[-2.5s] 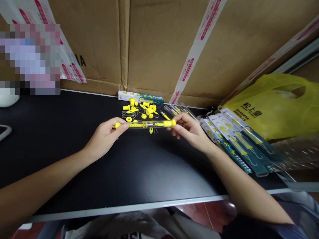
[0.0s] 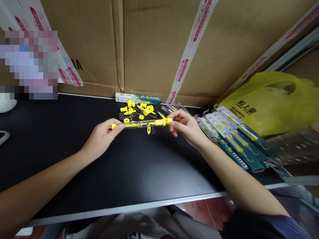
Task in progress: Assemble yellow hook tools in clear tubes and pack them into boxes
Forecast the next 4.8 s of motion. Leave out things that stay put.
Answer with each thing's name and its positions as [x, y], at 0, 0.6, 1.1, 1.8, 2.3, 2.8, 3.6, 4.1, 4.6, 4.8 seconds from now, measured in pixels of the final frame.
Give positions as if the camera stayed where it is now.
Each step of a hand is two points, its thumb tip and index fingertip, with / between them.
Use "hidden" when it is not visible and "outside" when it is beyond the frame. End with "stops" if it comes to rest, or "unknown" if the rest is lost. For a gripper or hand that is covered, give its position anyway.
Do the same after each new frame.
right hand: [169, 123]/[170, 119] [168, 125]/[169, 121] [167, 124]/[168, 123] [168, 119]/[169, 129] [168, 122]/[170, 132] [168, 126]/[170, 124] [168, 129]/[171, 122] [168, 124]/[170, 126] [172, 121]/[169, 126] [169, 125]/[170, 125]

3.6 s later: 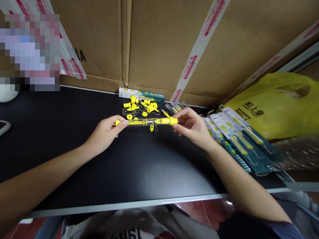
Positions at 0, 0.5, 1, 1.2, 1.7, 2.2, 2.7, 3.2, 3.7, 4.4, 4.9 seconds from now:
right hand: [173, 126]/[176, 120] [174, 121]/[174, 123] [177, 118]/[174, 124] [174, 122]/[174, 122] [174, 127]/[178, 120] [175, 123]/[176, 119] [176, 122]/[176, 122] [176, 119]/[175, 128] [176, 120]/[175, 128] [177, 120]/[175, 133] [177, 119]/[176, 120]

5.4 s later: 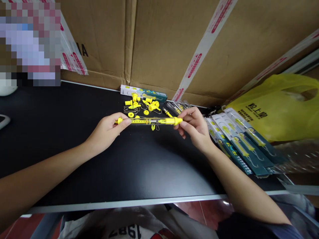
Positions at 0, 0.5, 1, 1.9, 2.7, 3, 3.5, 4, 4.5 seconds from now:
right hand: [181, 121]/[182, 119] [180, 121]/[182, 119] [180, 122]/[182, 119] [178, 125]/[181, 119] [178, 121]/[178, 123] [183, 119]/[179, 123] [181, 120]/[178, 127] stops

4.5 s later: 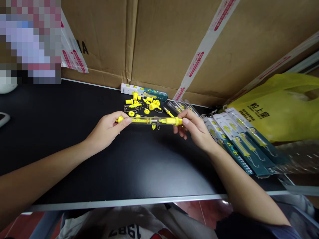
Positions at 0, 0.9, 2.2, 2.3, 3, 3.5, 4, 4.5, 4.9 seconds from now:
left hand: [132, 120]/[129, 125] [133, 121]/[131, 124] [133, 122]/[130, 128] [133, 122]/[129, 129] [131, 119]/[127, 130] [130, 118]/[125, 131] [130, 117]/[126, 128] [128, 116]/[125, 126] [127, 117]/[123, 127]
right hand: [181, 119]/[178, 125] [176, 123]/[176, 120] [175, 126]/[175, 120] [175, 126]/[175, 120] [178, 121]/[175, 121] [174, 126]/[176, 123] [179, 122]/[180, 119] [178, 124]/[181, 121] [177, 126]/[179, 123]

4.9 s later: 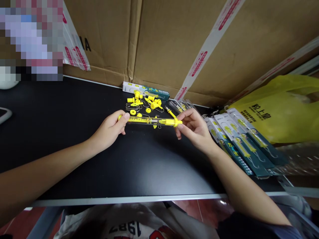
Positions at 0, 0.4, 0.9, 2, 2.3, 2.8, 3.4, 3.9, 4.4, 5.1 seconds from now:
clear tube spring scale with yellow caps: [149, 121] [149, 122] [150, 124] [150, 120] [150, 121] [149, 122] [150, 125] [150, 120] [151, 121] [163, 127]
left hand: [129, 115]/[124, 125] [130, 115]/[126, 126] [131, 116]/[127, 126] [130, 113]/[126, 124] [130, 113]/[125, 124] [130, 115]/[125, 126] [132, 117]/[129, 126] [130, 114]/[127, 125] [134, 119]/[129, 130] [157, 141]/[163, 123]
right hand: [179, 125]/[181, 122] [179, 123]/[180, 124] [182, 118]/[173, 121] [183, 121]/[184, 117] [179, 126]/[182, 121] [177, 129]/[181, 125] [179, 119]/[169, 119] [178, 124]/[175, 119] [177, 124]/[175, 117] [184, 117]/[184, 109]

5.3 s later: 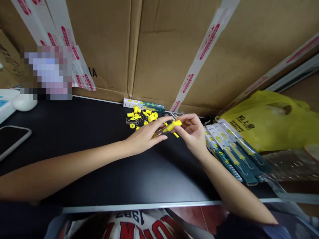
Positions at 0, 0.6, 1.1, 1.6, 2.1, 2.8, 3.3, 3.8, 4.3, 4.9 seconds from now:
clear tube spring scale with yellow caps: [162, 131] [154, 122] [155, 124] stops
left hand: [165, 137]/[173, 119] [158, 127]/[164, 111] [158, 128]/[165, 110] [157, 129]/[165, 115] [157, 129]/[165, 115] [158, 130]/[166, 117] stops
right hand: [174, 128]/[179, 121] [167, 115]/[167, 111] [167, 119]/[166, 114] [164, 123]/[164, 116] [166, 121]/[164, 116] [169, 122]/[168, 117] [169, 122]/[170, 119] [169, 123]/[172, 119] [170, 123]/[170, 117] [169, 123]/[170, 120]

